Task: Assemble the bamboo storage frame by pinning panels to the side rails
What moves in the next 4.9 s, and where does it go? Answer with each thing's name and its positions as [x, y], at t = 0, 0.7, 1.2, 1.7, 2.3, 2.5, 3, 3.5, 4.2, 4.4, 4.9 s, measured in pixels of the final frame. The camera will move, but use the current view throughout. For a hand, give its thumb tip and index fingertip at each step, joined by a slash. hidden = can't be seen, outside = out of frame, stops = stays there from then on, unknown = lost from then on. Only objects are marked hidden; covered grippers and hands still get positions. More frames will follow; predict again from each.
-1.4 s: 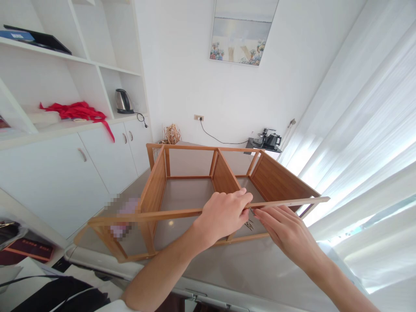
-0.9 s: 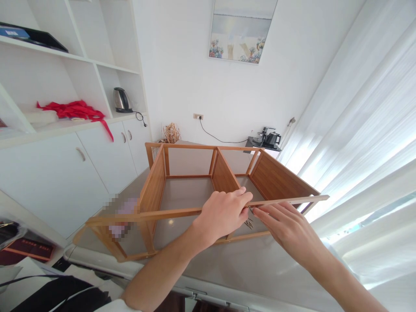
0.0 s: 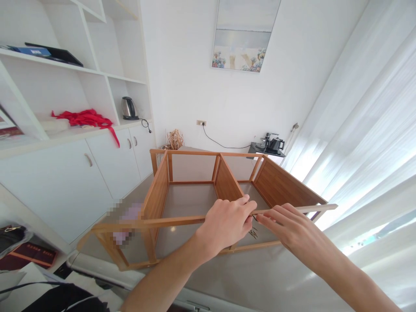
bamboo shelf frame: [222, 190] [223, 191] [222, 191] [222, 191] [222, 191] [223, 191] [222, 190] [228, 190] [226, 189] [226, 189] [232, 189]
right hand: [274, 223]/[258, 223] [270, 223]/[259, 224] [269, 222]/[260, 223] [271, 227]/[258, 226] [272, 227]/[259, 224] [272, 227]/[259, 224] [273, 223]/[260, 223] [273, 223]/[264, 225] [265, 224]/[261, 228] [264, 226]/[259, 230] [263, 230]/[257, 233]

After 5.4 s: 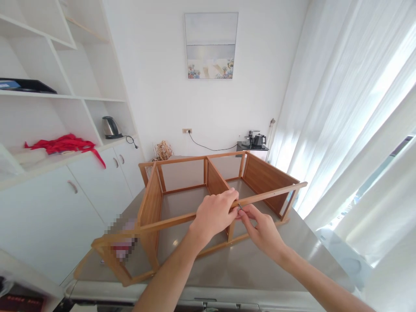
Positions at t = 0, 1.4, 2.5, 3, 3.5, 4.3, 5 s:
right hand: [243, 214]/[240, 217] [249, 214]/[246, 213] [248, 215]/[246, 212] [250, 216]/[248, 213] [247, 214]/[245, 215] [248, 213]/[245, 216] [248, 212]/[249, 219]

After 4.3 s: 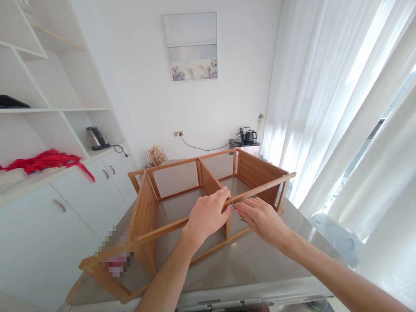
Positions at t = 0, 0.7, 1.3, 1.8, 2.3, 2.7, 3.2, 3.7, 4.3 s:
small metal hex key: [234, 206] [234, 205] [232, 203] [234, 204] [235, 205] [244, 204] [258, 215] [249, 204] hidden
left hand: [228, 205]/[232, 195] [227, 207]/[231, 195] [226, 207]/[229, 197] [227, 207]/[230, 194] [228, 207]/[230, 199] [231, 203]/[227, 204] [231, 207]/[228, 195] [227, 209]/[229, 199] [227, 239]/[221, 228]
right hand: [239, 210]/[237, 213] [239, 209]/[242, 215] [243, 206]/[243, 214] [241, 208]/[244, 215] [239, 211]/[237, 213] [247, 216]/[244, 210] [258, 220]/[257, 217] [253, 206]/[249, 209] [246, 209]/[245, 210]

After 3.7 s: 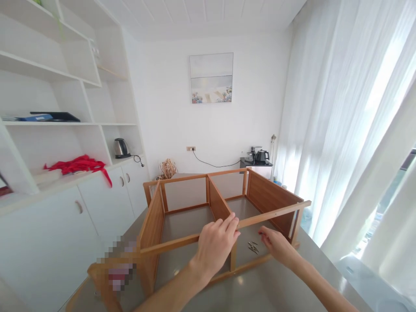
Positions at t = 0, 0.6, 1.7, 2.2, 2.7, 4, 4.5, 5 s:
bamboo shelf frame: [217, 205] [218, 206] [219, 214] [220, 211] [219, 212] [231, 215] stops
left hand: [235, 232]/[238, 221] [233, 268]/[228, 255] [239, 269]/[230, 256] [233, 269]/[229, 261] [232, 273]/[228, 270] [227, 271]/[229, 269] [226, 268]/[229, 265] [226, 270]/[228, 261]
right hand: [263, 233]/[260, 237] [256, 236]/[255, 237] [259, 244]/[262, 247] [250, 244]/[251, 243] [244, 249]/[242, 249] [247, 291]/[240, 288] unknown

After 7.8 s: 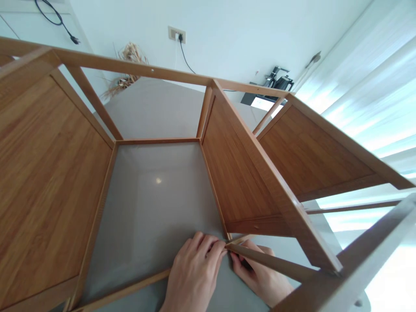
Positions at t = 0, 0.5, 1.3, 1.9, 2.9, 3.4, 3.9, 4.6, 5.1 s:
bamboo shelf frame: [237, 173] [229, 172] [228, 170] [239, 178] [272, 169] [263, 155] [256, 153] [268, 170] [282, 170]
metal screw: [358, 302] [358, 302] [358, 302] [353, 297] [365, 307] [356, 300] [361, 304] [357, 301] outside
left hand: [219, 249]/[224, 248] [217, 247]/[220, 252] [219, 248]/[222, 249] [219, 248]/[224, 248] outside/[394, 280] outside/[373, 273] [319, 271]/[337, 275] [323, 269]/[377, 276] [349, 301]/[374, 267]
right hand: [236, 254]/[233, 257] [239, 258]/[234, 257] [257, 247]/[252, 249] [349, 302]/[385, 293] [339, 289]/[384, 292] [350, 287]/[387, 310] [353, 288]/outside outside unknown

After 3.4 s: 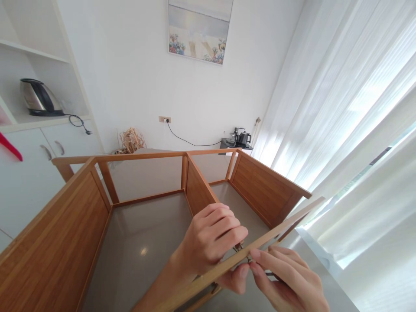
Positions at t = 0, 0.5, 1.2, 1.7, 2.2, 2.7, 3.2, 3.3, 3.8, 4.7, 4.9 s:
bamboo shelf frame: [200, 194] [200, 194] [202, 200] [204, 199] [209, 203] [208, 200] [207, 202] [206, 203] [198, 207] [191, 207] [192, 208]
small metal hex key: [268, 274] [269, 270] [282, 246] [255, 258] [254, 261] [254, 259] [253, 259] [253, 261] [250, 266] [251, 271] [250, 266]
left hand: [245, 260]/[250, 240] [236, 250]/[242, 249] [237, 249]/[246, 238] [243, 257]/[244, 234] [241, 258]/[244, 235] [239, 255]/[244, 238] [238, 254]/[245, 239] [238, 253]/[245, 240] [238, 252]/[246, 243] stops
right hand: [258, 260]/[254, 254] [256, 258]/[254, 258] [272, 261]/[271, 275] [280, 277]/[262, 259] [276, 285]/[262, 291] [273, 282]/[264, 291] [274, 287]/[258, 287] [276, 293]/[256, 287] [279, 296]/[257, 287] [281, 310]/[252, 293] [276, 296]/[254, 287]

